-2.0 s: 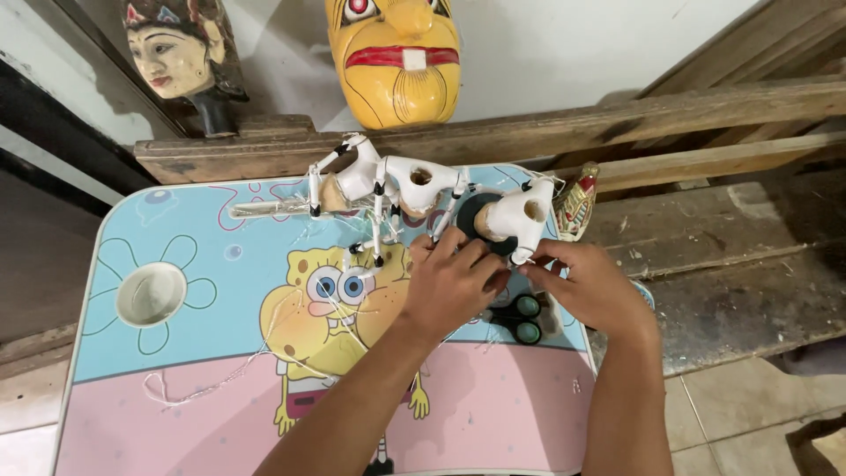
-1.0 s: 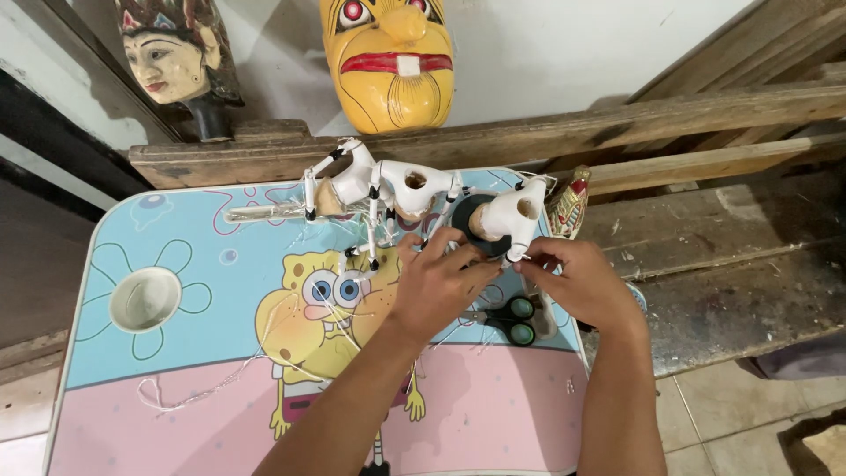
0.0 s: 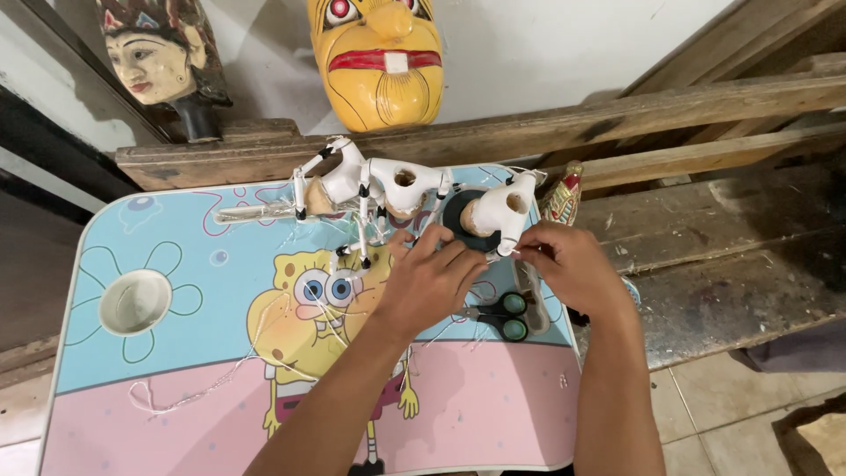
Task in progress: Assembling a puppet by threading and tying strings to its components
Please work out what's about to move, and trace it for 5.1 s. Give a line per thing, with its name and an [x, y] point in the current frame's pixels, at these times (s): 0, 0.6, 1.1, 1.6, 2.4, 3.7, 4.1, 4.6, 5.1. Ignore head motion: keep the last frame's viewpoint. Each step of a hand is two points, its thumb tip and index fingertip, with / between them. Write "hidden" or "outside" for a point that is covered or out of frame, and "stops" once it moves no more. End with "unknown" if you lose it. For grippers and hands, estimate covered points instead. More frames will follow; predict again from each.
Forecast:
black and green scissors: [496, 315] [496, 315] [496, 315] [499, 315] [518, 314] [530, 307] [528, 302] [530, 302] [537, 303]
right hand: [520, 250]/[516, 246] [521, 250]/[516, 246] [518, 245]/[514, 247] [517, 315]/[516, 298] [539, 330]/[517, 301] [544, 321]/[529, 325] [546, 310]/[523, 318] [545, 311]/[524, 315] [542, 318]/[527, 318]

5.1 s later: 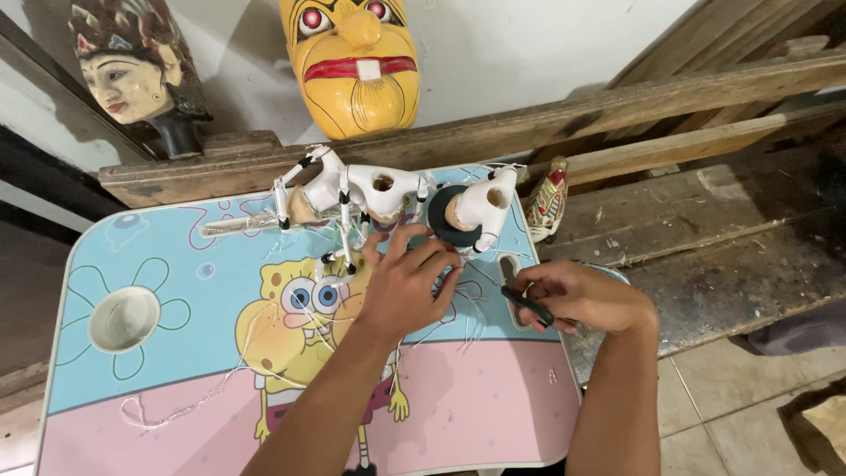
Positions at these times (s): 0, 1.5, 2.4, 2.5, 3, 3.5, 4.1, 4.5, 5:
right hand: [525, 313]/[511, 314] [527, 309]/[524, 316] [527, 297]/[514, 302] stops

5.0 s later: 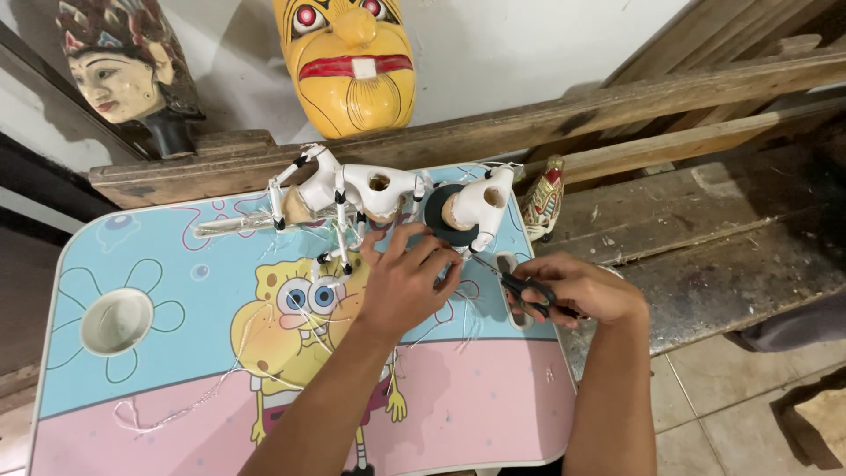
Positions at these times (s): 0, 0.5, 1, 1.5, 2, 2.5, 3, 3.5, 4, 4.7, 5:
black and green scissors: [513, 286] [513, 283] [523, 295] [499, 316] [480, 329] [461, 337] stops
left hand: [453, 254]/[451, 262] [453, 254]/[451, 262] [447, 262]/[454, 262] [452, 259]/[453, 261] [448, 263]/[448, 266] [454, 257]/[449, 261] [458, 255]/[453, 260] [455, 253]/[449, 265] [459, 259]/[455, 263] [432, 264]/[447, 246] [414, 258]/[436, 226]
right hand: [522, 294]/[509, 299] [523, 294]/[508, 297] [534, 308]/[514, 301] [515, 326]/[501, 305] [496, 338]/[489, 319] [478, 339]/[475, 330] [477, 268]/[479, 262] [479, 259]/[477, 264] [483, 260]/[477, 264] [499, 234]/[495, 234] [487, 248]/[486, 216]

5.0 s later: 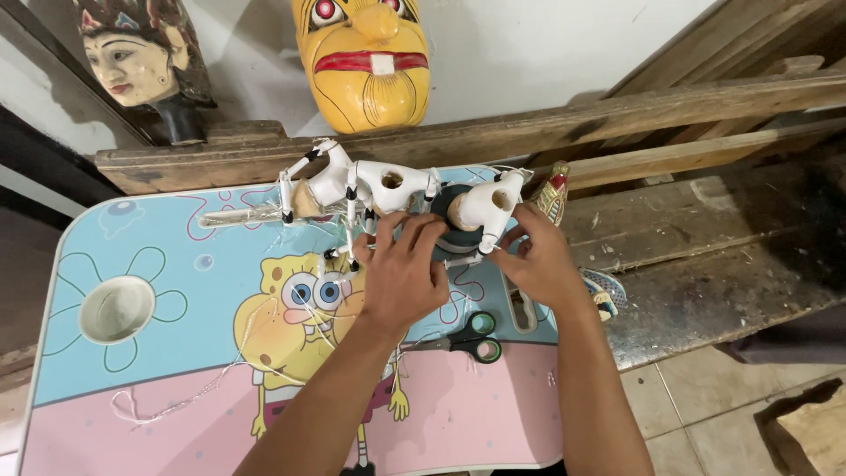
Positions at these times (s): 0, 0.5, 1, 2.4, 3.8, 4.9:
white puppet torso on a round black stand: [481, 209] [489, 198] [492, 198] [504, 189] [494, 202] [457, 210]
left hand: [422, 258]/[446, 227] [431, 266]/[463, 236] [430, 266]/[465, 235] [427, 260]/[455, 235] [422, 244]/[436, 205] [420, 263]/[416, 245]
right hand: [494, 251]/[494, 219] [518, 230]/[507, 208] [460, 246]/[496, 195] [469, 234]/[548, 174] [491, 247]/[509, 187] [471, 248]/[487, 201]

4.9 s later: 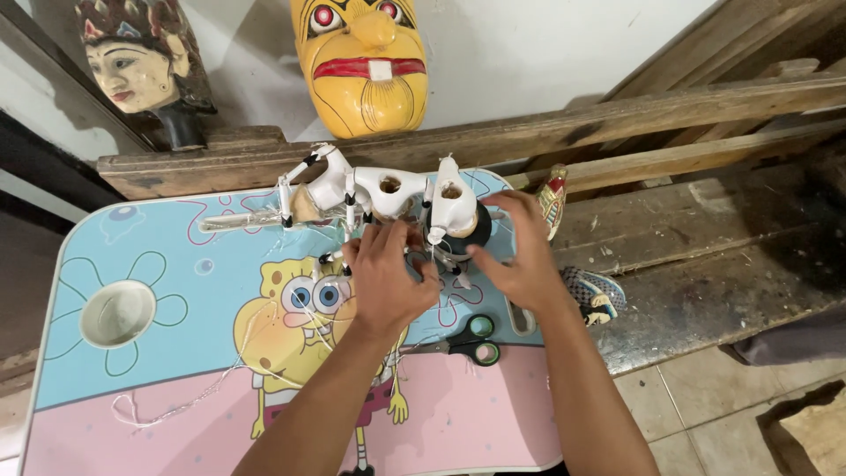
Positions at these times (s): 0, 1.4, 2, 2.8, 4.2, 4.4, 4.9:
black and green scissors: [463, 342] [466, 334] [454, 299] [451, 282] [453, 276] [459, 286] [498, 286]
left hand: [418, 266]/[414, 248] [405, 234]/[413, 229] [410, 240]/[414, 236] [412, 246]/[417, 246] [412, 246]/[419, 250] [405, 243]/[414, 251] [410, 250]/[411, 246]
right hand: [469, 251]/[484, 204] [488, 340]/[460, 319] [458, 329]/[441, 315] [457, 305]/[448, 307] [456, 294]/[451, 298] [462, 306]/[451, 311] [519, 303]/[488, 312]

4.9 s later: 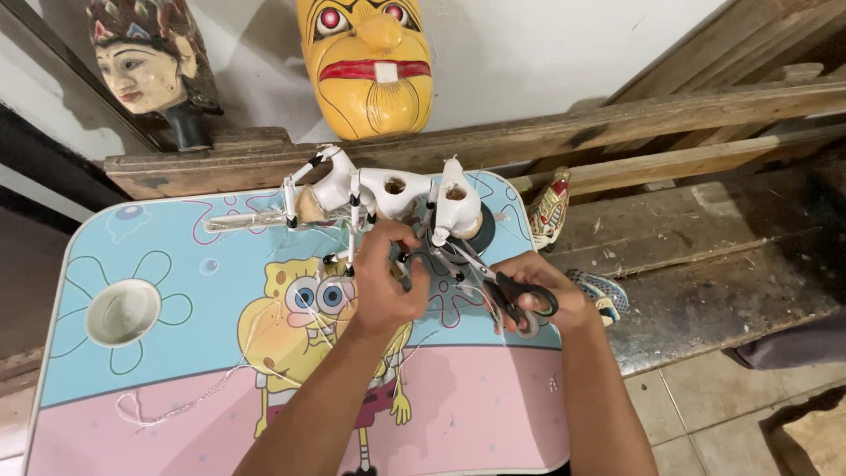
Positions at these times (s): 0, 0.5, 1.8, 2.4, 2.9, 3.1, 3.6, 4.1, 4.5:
black and green scissors: [502, 287] [500, 277] [486, 283] [480, 282] stops
left hand: [414, 251]/[416, 246] [419, 254]/[429, 256] [439, 255]/[440, 261] [437, 253]/[439, 260] stops
right hand: [524, 304]/[492, 313] [515, 294]/[490, 284] [501, 307]/[473, 281] [491, 306]/[466, 279] [487, 305]/[464, 280] [487, 301]/[467, 275] [481, 302]/[464, 272] [481, 298]/[470, 269] [481, 300]/[471, 272]

